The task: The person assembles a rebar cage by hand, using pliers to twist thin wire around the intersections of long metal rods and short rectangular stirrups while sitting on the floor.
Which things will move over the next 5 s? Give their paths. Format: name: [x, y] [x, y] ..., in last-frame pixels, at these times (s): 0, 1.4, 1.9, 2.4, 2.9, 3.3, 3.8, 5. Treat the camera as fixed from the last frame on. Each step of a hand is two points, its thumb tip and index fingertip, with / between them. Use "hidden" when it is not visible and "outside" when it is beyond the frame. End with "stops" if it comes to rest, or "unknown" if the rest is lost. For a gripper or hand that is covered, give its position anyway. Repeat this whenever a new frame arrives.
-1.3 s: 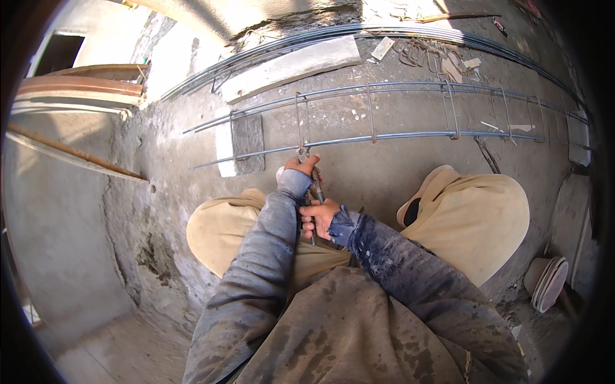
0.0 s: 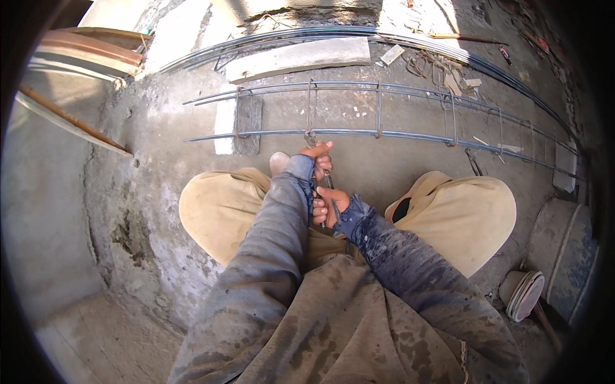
long-handled steel pliers: [322, 179] [317, 177] [321, 175] [323, 175] [329, 171] [346, 163] [327, 166] [343, 177]
left hand: [328, 142]/[320, 147] [329, 142]/[323, 151] [331, 145]/[326, 157] [333, 142]/[329, 149] [329, 142]/[328, 149] [340, 146]/[345, 142] [320, 152]/[324, 144] [345, 184]/[345, 158]
right hand: [321, 187]/[319, 196] [326, 185]/[309, 193] [315, 194]/[316, 201] [323, 184]/[322, 189] [337, 202]/[353, 182] [340, 189]/[353, 167] [331, 179]/[334, 166] [356, 195]/[356, 190]

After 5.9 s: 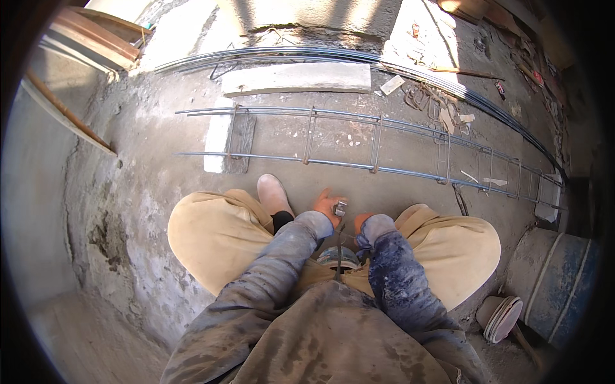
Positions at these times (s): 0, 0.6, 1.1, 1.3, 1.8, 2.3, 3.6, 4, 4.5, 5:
long-handled steel pliers: [340, 209] [335, 221] stops
thin tie wire: hidden [378, 196] [354, 215] [347, 213] [344, 218] [336, 169] [317, 115] stops
left hand: [337, 218]/[346, 200] [297, 154]/[306, 128] [310, 113]/[299, 120] [311, 113]/[300, 122] [310, 115]/[298, 121] [307, 98]/[300, 107] [316, 109]/[321, 105] [305, 102]/[305, 102] [308, 103]/[304, 105] [304, 108]/[296, 108]
right hand: [360, 236]/[361, 231] [390, 207]/[384, 203] [375, 217]/[369, 213] [369, 216]/[365, 210] [365, 219]/[362, 215] [339, 173]/[334, 174] [316, 126]/[310, 124] [314, 126]/[308, 126] [315, 123]/[309, 126] [315, 121]/[311, 124]

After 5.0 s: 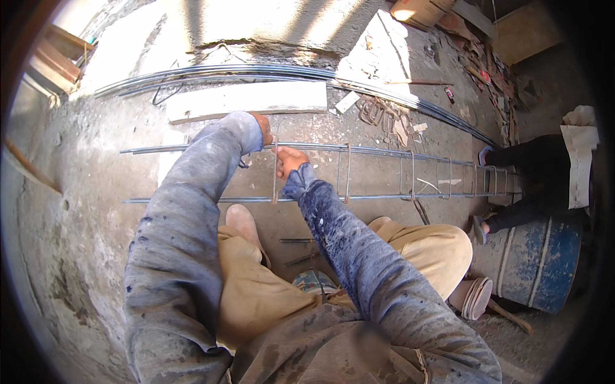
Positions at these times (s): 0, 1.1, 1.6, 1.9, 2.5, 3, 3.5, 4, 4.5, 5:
left hand: [267, 138]/[257, 138] [259, 161]/[252, 158] [262, 158]/[255, 157] [269, 131]/[264, 135] [260, 151]/[265, 145] [273, 137]/[271, 120] [278, 138]/[271, 123] [275, 139]/[274, 127] [276, 137]/[280, 125] [275, 140]/[283, 116]
right hand: [277, 149]/[272, 152] [270, 150]/[276, 156] [270, 147]/[278, 156] [271, 149]/[277, 157] [271, 151]/[276, 157] [272, 150]/[276, 157] [282, 157]/[287, 159] [285, 139]/[285, 136] stops

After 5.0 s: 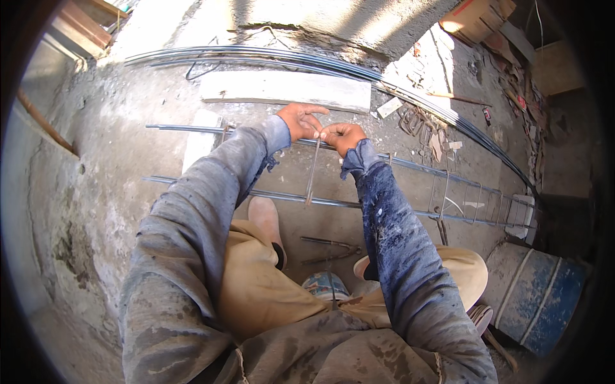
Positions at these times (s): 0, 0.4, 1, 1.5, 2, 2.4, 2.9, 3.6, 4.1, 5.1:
long-handled steel pliers: [333, 249] [333, 249] [333, 249] [333, 249] [333, 249] [333, 249] [333, 249] [333, 249] [334, 249] [318, 259]
left hand: [316, 136]/[327, 113] [318, 136]/[326, 115] [320, 136]/[326, 120] [319, 135]/[319, 122] [297, 107]/[295, 108] [296, 112]/[295, 110] [299, 114]/[299, 111] [295, 116]/[297, 113] [294, 124]/[297, 122] [278, 132]/[291, 122]
right hand: [321, 135]/[323, 135] [323, 137]/[327, 135] [323, 137]/[327, 134] [330, 137]/[333, 134] [325, 137]/[336, 136] [325, 139]/[332, 135] [331, 133]/[335, 133] [311, 166]/[337, 177] [327, 257]/[322, 252] [322, 264]/[318, 261]

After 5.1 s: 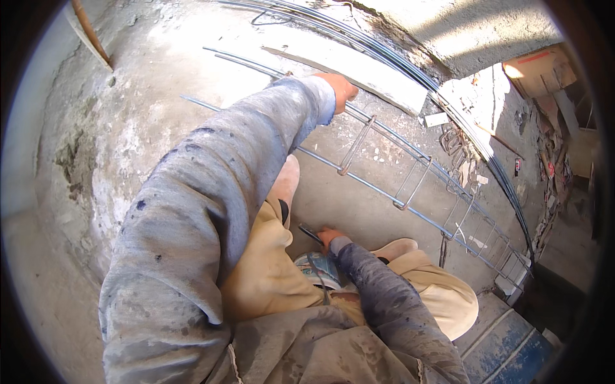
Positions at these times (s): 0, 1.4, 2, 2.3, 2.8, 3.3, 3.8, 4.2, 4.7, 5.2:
long-handled steel pliers: [321, 239] [420, 105] [424, 104] [421, 108] [415, 132] [399, 153] [386, 159] [381, 163] [376, 165] [411, 134]
left hand: [334, 97]/[348, 94] [324, 103]/[337, 100] [328, 109]/[339, 105] [329, 115]/[341, 104] [366, 142]/[351, 112] [370, 137]/[356, 115] [371, 138]/[357, 118] [371, 135]/[355, 119] [370, 137]/[356, 117] [373, 134]/[358, 113]
right hand: [323, 245]/[320, 241] [425, 109]/[436, 84] [440, 88]/[446, 78] [440, 84]/[441, 86] [415, 117]/[429, 118] [385, 151]/[409, 148] [366, 160]/[391, 160] [361, 166]/[386, 166] [351, 171]/[377, 168] [428, 134]/[422, 123]

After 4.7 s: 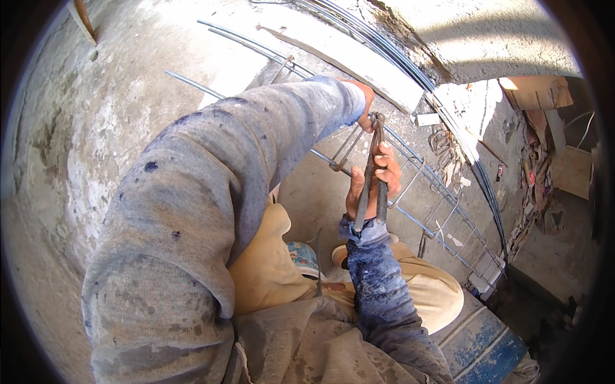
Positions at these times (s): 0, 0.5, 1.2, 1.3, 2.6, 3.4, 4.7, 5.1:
long-handled steel pliers: [376, 165] [416, 139] [443, 94] [422, 93] [425, 105] [421, 104] [427, 104] [432, 84]
left hand: [367, 133]/[353, 110] [370, 130]/[355, 107] [426, 111]/[418, 103] [423, 107]/[415, 97] [434, 117]/[424, 84] [432, 122]/[438, 98] [447, 130]/[433, 119] [443, 103]/[441, 92]
right hand: [350, 170]/[377, 169] [436, 144]/[430, 131] [445, 80]/[451, 73] [444, 75]/[451, 73] [472, 75]/[464, 67] [474, 45]/[467, 59] [497, 79]/[484, 71] [460, 33]/[482, 53]

